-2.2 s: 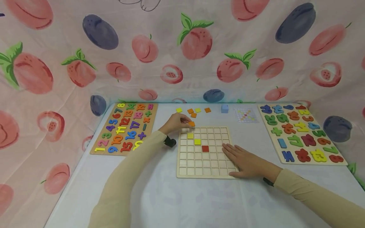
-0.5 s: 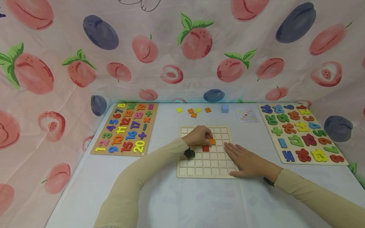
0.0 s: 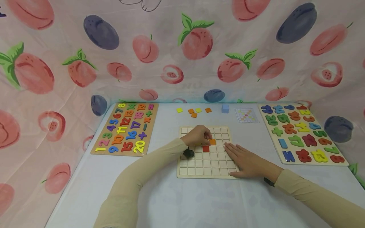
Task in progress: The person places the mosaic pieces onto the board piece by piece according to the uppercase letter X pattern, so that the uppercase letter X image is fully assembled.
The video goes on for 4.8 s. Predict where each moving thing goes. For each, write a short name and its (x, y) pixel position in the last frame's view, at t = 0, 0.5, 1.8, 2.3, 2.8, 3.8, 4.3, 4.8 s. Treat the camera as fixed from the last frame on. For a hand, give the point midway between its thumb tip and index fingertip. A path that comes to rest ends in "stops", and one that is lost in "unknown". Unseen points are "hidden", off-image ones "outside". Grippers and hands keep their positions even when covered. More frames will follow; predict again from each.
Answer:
orange square mosaic tile: (194, 115) (194, 115) (194, 115) (193, 116) (192, 116) (187, 119) stops
left hand: (212, 143) (210, 134) (197, 114) (194, 116) (194, 117) (189, 119) stops

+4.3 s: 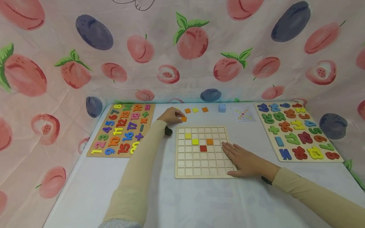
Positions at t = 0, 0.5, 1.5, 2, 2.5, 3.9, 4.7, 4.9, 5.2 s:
orange square mosaic tile: (184, 119) (184, 118) (197, 119) (208, 127) (214, 132) (216, 136) stops
left hand: (185, 119) (184, 119) (198, 120) (209, 128) (214, 133) (215, 135) (206, 126) (200, 121) (191, 113)

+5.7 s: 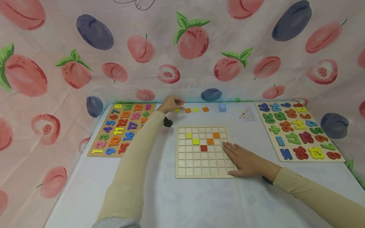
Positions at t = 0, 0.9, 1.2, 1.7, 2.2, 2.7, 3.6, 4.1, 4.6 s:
orange square mosaic tile: (188, 110) (189, 110) (189, 111) (187, 113) (183, 116) (182, 117) (181, 117) (181, 117) (184, 117)
left hand: (186, 106) (191, 110) (191, 111) (189, 113) (185, 116) (183, 117) (182, 118) (182, 117) (185, 119)

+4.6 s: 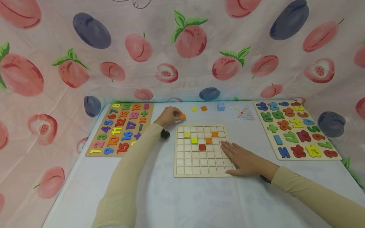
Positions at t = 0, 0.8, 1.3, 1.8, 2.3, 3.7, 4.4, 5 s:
orange square mosaic tile: (182, 117) (187, 135) (192, 147) (194, 152) (195, 154) stops
left hand: (184, 118) (189, 136) (192, 148) (195, 153) (196, 155) (195, 154) (194, 124) (199, 109)

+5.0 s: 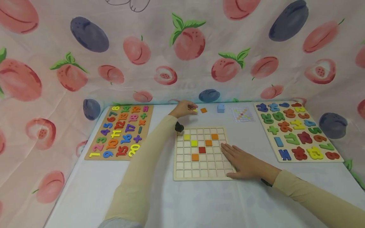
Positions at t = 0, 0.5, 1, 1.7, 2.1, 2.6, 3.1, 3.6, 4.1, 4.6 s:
orange square mosaic tile: (204, 110) (204, 110) (204, 111) (201, 118) (201, 119) stops
left hand: (198, 111) (203, 110) (205, 110) (203, 116) (201, 118) (200, 120) stops

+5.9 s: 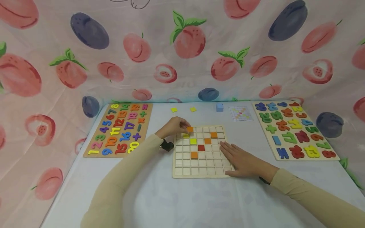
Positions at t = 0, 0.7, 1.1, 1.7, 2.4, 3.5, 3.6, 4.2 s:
orange square mosaic tile: (190, 129) (187, 151) (186, 160) (186, 162) stops
left hand: (191, 131) (187, 152) (186, 161) (187, 163) (186, 161) (187, 108) (188, 107) (193, 107)

